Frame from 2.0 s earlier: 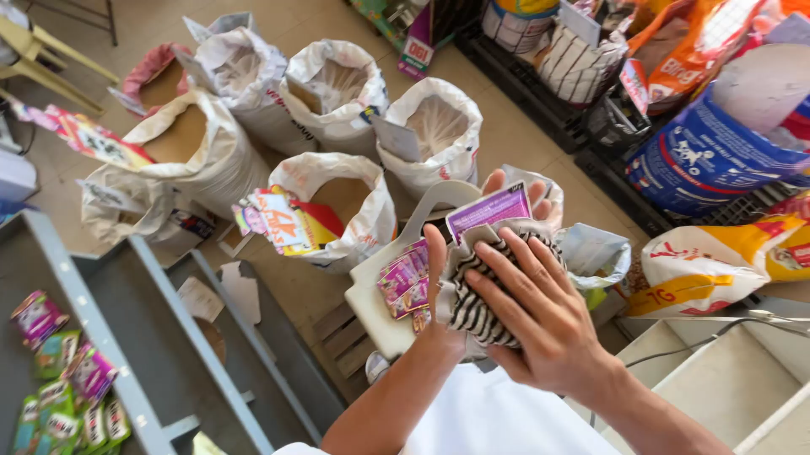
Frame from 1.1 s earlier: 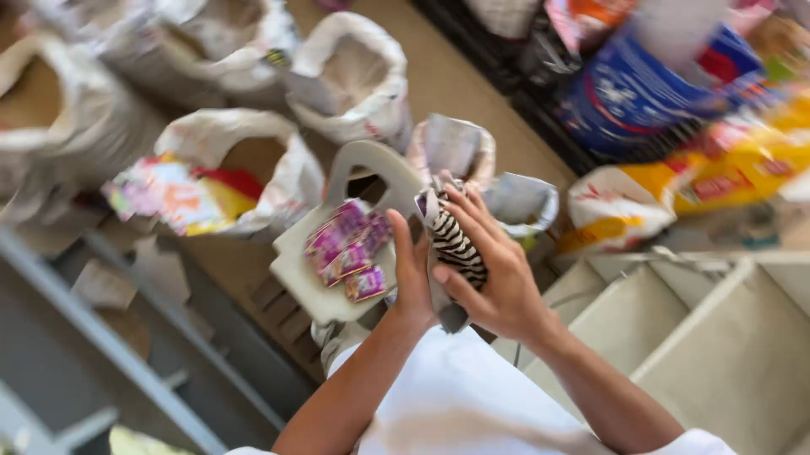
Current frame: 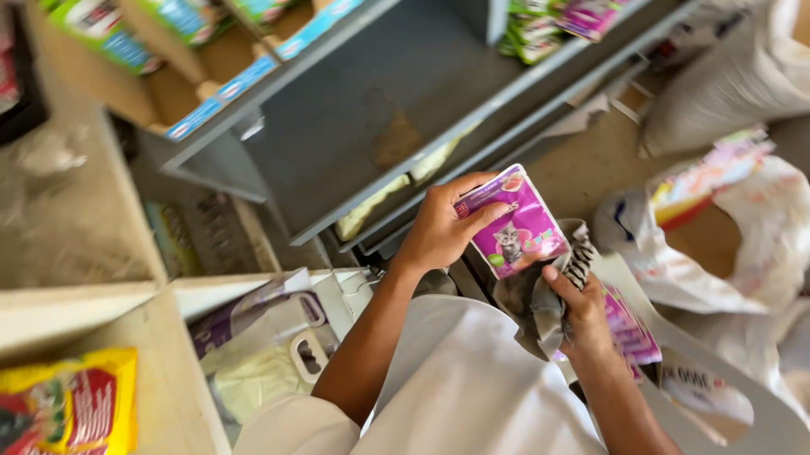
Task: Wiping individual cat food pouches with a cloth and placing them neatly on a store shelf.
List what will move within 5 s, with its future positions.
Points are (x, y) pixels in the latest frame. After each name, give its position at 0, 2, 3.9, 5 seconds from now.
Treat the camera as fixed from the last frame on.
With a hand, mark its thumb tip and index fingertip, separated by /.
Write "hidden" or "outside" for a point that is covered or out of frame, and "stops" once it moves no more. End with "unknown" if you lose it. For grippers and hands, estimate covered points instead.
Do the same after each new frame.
black-and-white striped cloth: (552, 288) (374, 25) (552, 215) (583, 410)
purple Whiskas pouch: (511, 222) outside outside hidden
left hand: (509, 213)/(512, 181) outside unknown
right hand: (548, 273)/(549, 274) (375, 50)/outside (538, 222)/(556, 212) (617, 407)/(592, 411)

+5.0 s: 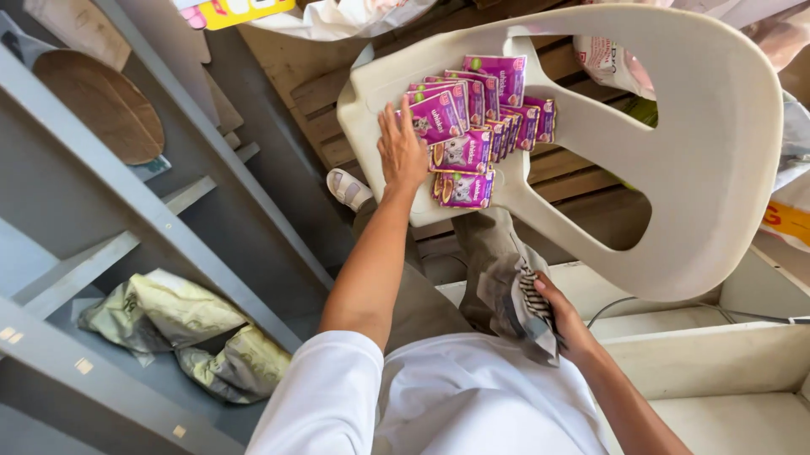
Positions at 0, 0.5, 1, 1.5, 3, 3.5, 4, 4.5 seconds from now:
black-and-white striped cloth: (526, 303) (535, 303) (701, 410) outside outside outside outside outside
purple Whiskas pouch: (434, 118) (445, 143) (523, 424) outside hidden hidden outside outside
left hand: (420, 141)/(403, 97) (440, 162)/(435, 147) (432, 429)/(572, 353) outside unknown
right hand: (534, 274)/(533, 266) (554, 279)/(542, 264) outside/(740, 410) outside outside outside unknown

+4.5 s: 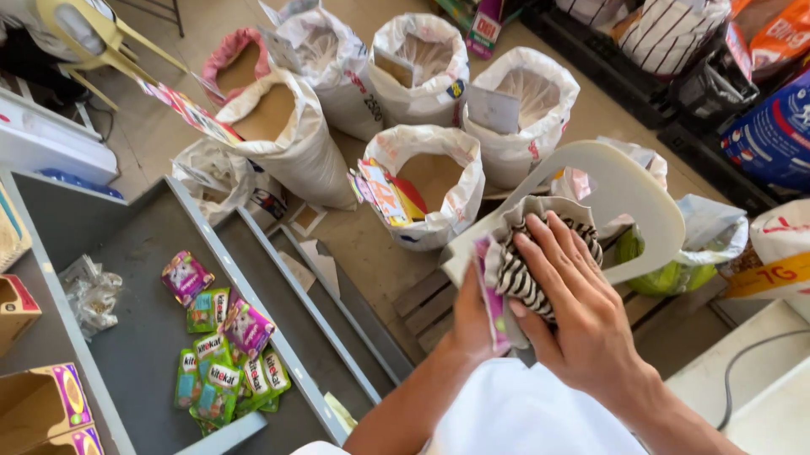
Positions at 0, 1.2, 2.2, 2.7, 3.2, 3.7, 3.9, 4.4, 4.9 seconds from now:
black-and-white striped cloth: (538, 259) (534, 276) (514, 302) (532, 290) (590, 247) (651, 228) (672, 234) (705, 205) (725, 170)
purple Whiskas pouch: (494, 291) (497, 258) (527, 251) (514, 239) (545, 268) (570, 197) (603, 175) (643, 139) (651, 147)
left hand: (476, 243)/(522, 200) (490, 257)/(538, 235) (464, 251)/(527, 214) (487, 242)/(545, 203) (522, 262)/(578, 235) (532, 196)/(548, 128) (564, 186)/(563, 120) (606, 146)/(604, 86) (617, 143)/(612, 87)
right hand: (500, 316)/(506, 253) (511, 322)/(523, 255) (497, 338)/(496, 277) (509, 331)/(519, 269) (559, 294)/(570, 235) (645, 283)/(625, 222) (683, 289)/(652, 225) (705, 244)/(685, 184) (731, 224)/(706, 166)

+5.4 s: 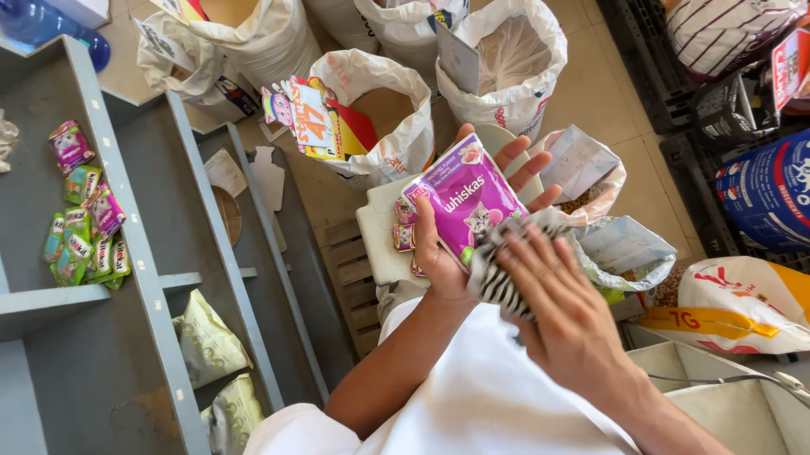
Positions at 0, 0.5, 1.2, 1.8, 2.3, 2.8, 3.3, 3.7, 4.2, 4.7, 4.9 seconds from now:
black-and-white striped cloth: (516, 265) (578, 261) (465, 242) (329, 244) (311, 237) (299, 245) (294, 267) (294, 249) (288, 261) (300, 242) (277, 260)
purple Whiskas pouch: (466, 205) (484, 213) (480, 191) (396, 194) (347, 205) (343, 225) (359, 224) (365, 215) (359, 220) (322, 230) (346, 225)
left hand: (419, 189)/(470, 127) (430, 188)/(495, 133) (445, 216)/(491, 199) (380, 187)/(434, 176) (338, 208)/(374, 198) (311, 209)/(375, 200) (346, 224)/(397, 200) (339, 222)/(396, 199) (361, 219)/(390, 195) (306, 213)/(360, 201) (339, 215)/(372, 200)
right hand: (497, 316)/(497, 257) (556, 288)/(564, 242) (422, 281)/(441, 215) (298, 273)/(319, 218) (282, 264)/(309, 210) (262, 277)/(292, 223) (262, 287)/(294, 237) (260, 287)/(280, 230) (250, 289)/(279, 227) (264, 268)/(293, 213) (249, 291)/(264, 232)

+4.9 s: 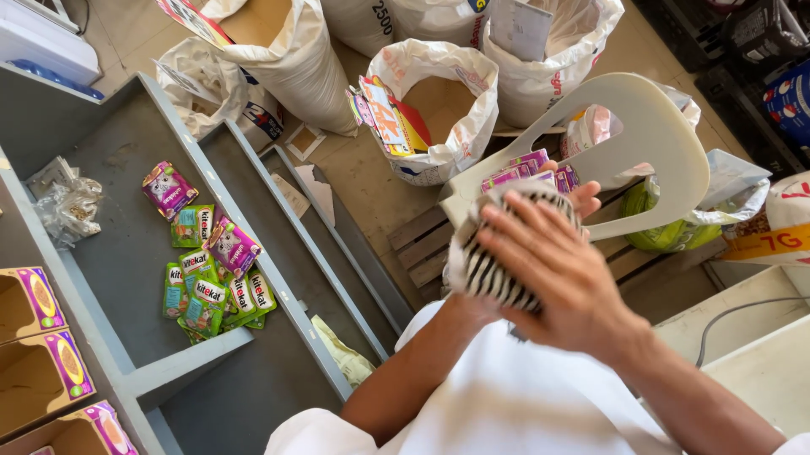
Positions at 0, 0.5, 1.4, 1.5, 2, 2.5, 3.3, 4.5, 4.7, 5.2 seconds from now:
black-and-white striped cloth: (506, 250) (498, 237) (491, 251) (489, 251) (470, 251) (499, 240) (498, 265) (465, 298) (505, 272) (465, 260)
purple Whiskas pouch: (513, 205) (487, 187) (465, 202) (461, 209) (440, 199) (427, 207) (441, 199) (406, 207) (418, 208) (490, 197)
left hand: (501, 198)/(535, 171) (450, 200)/(522, 141) (415, 219)/(475, 142) (412, 223)/(472, 145) (398, 210)/(437, 130) (375, 198)/(409, 131) (389, 194)/(429, 121) (350, 207)/(377, 138) (343, 202)/(404, 127) (449, 199)/(490, 162)
right hand: (481, 292)/(483, 226) (478, 274)/(482, 211) (478, 282)/(479, 217) (479, 280)/(476, 217) (459, 292)/(450, 235) (480, 297)/(473, 240) (490, 307)/(478, 249) (483, 344)/(439, 290) (508, 324)/(487, 270) (446, 304)/(433, 241)

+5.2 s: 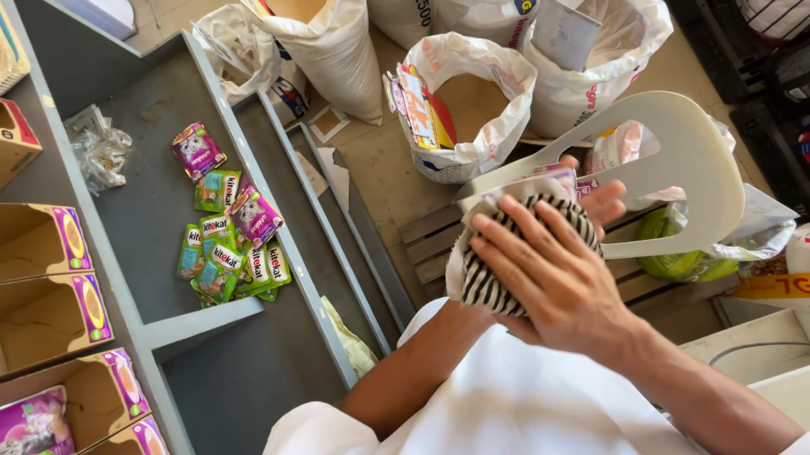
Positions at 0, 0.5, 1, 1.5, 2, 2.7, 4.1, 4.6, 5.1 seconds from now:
black-and-white striped cloth: (513, 246) (542, 217) (548, 233) (586, 234) (659, 215) (738, 198) outside (742, 230) (573, 233)
purple Whiskas pouch: (544, 190) (498, 189) (567, 202) (563, 177) (608, 169) (665, 160) hidden (681, 185) (554, 201)
left hand: (501, 185)/(552, 153) (497, 185)/(553, 156) (517, 166)/(582, 127) (530, 180)/(608, 133) (556, 190)/(629, 133) (647, 180)/(697, 126) (714, 157)/(761, 110) (670, 177)/(690, 151) (494, 214)/(589, 203)
right hand: (483, 288)/(484, 221) (493, 260)/(519, 187) (502, 289)/(515, 211) (530, 282)/(554, 208) (607, 255)/(629, 183) (716, 249)/(712, 176) (797, 209)/outside (730, 220)/(712, 212) (538, 280)/(553, 224)

